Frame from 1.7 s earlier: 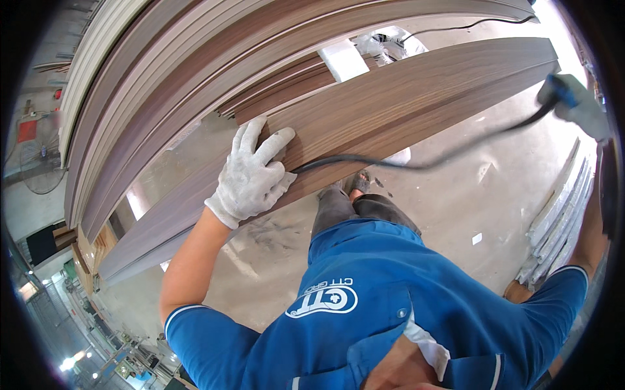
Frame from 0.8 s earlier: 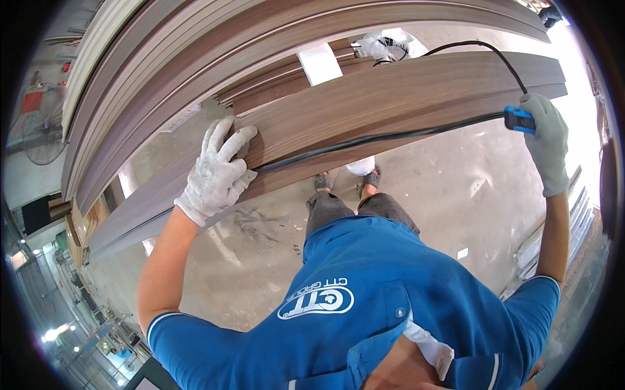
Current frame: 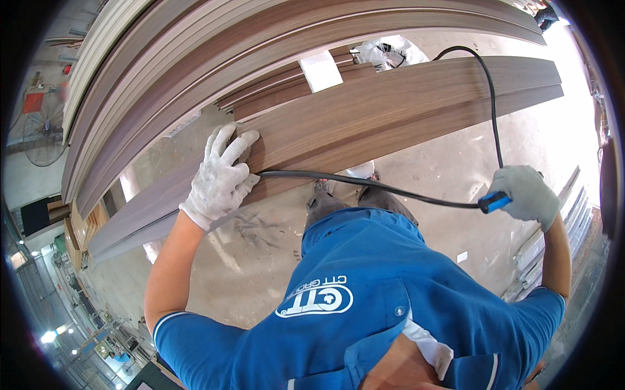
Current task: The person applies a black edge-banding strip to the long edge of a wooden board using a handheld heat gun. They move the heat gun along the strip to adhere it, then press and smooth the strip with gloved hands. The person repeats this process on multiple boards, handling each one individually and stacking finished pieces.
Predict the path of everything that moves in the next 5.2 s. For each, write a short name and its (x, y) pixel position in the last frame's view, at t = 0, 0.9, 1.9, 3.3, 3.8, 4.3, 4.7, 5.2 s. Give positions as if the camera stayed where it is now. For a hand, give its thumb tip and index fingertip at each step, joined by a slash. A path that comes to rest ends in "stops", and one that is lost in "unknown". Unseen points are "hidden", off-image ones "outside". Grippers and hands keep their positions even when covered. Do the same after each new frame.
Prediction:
blue and black hand tool: (496, 202) (491, 175) (497, 153) (486, 133) (493, 135) (495, 140) (498, 136) (502, 138)
long black flexible strip: (395, 190) (385, 164) (387, 155) (411, 130) (404, 136) (392, 141) stops
left hand: (251, 184)/(235, 179) (254, 183)/(238, 180) (254, 183)/(238, 180) (295, 173)/(274, 165) (301, 175)/(275, 155) (269, 182)/(249, 161) (265, 179)/(245, 168) (243, 191)/(220, 178)
right hand: (499, 206)/(498, 201) (497, 168)/(494, 164) (501, 149)/(497, 140) (487, 129)/(484, 111) (493, 133)/(488, 115) (498, 137)/(493, 121) (496, 135)/(494, 119) (493, 134)/(492, 120)

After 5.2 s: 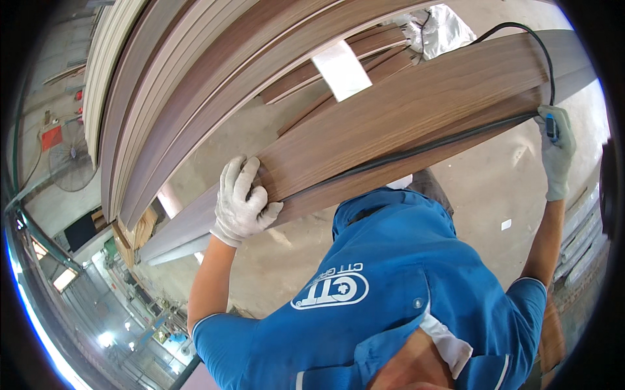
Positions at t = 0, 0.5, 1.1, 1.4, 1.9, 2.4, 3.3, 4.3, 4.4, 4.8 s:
blue and black hand tool: (552, 128) (548, 131) (542, 138) (538, 130) (532, 117) (551, 84) (531, 59) (508, 58) (411, 143) (315, 184)
long black flexible strip: (435, 143) (464, 134) (489, 120) (509, 104) (413, 134) (404, 123) (381, 116) (368, 99) (356, 100) (401, 82)
left hand: (282, 204)/(256, 198) (341, 180)/(322, 176) (431, 141)/(416, 133) (480, 109)/(473, 103) (493, 142)/(499, 118) (503, 103)/(499, 95) (501, 89)/(501, 88) (522, 67)/(518, 65) (502, 62)/(495, 60) (528, 77)/(524, 72)
right hand: (542, 120)/(542, 106) (538, 120)/(540, 110) (535, 128)/(535, 113) (533, 121)/(534, 109) (533, 110)/(531, 99) (541, 86)/(542, 65) (527, 72)/(524, 62) (512, 83)/(496, 43) (435, 147)/(407, 124) (343, 189)/(316, 181)

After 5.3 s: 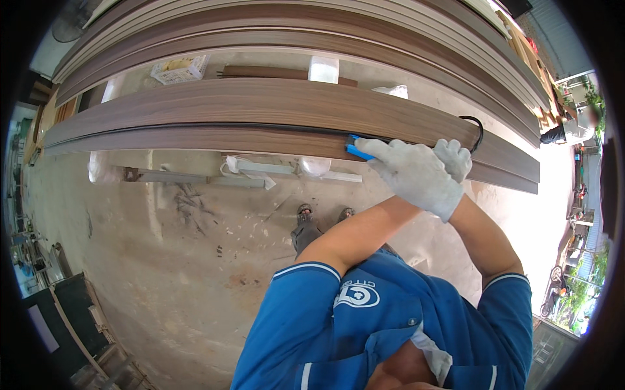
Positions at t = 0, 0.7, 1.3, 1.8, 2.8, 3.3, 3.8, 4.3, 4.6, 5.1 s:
blue and black hand tool: (363, 148) (247, 135) (304, 140) (392, 152) (383, 147) (239, 134) (485, 130) (481, 137) (482, 140) (515, 168)
long black flexible strip: (322, 131) (333, 131) (320, 134) (324, 134) (316, 131) (327, 134) (326, 131) (344, 135) (343, 140) (355, 141)
left hand: (453, 171)/(455, 163) (460, 169)/(458, 164) (464, 167)/(460, 165) (453, 171)/(455, 164) (467, 166)/(461, 169) (462, 165)/(460, 161) (457, 165)/(457, 162) (451, 166)/(451, 165) stops
right hand: (374, 164)/(362, 145) (271, 154)/(259, 136) (317, 156)/(295, 135) (408, 165)/(390, 146) (395, 160)/(370, 143) (253, 147)/(242, 136) (461, 139)/(464, 121) (467, 139)/(474, 147) (471, 141)/(475, 152) (521, 149)/(514, 144)

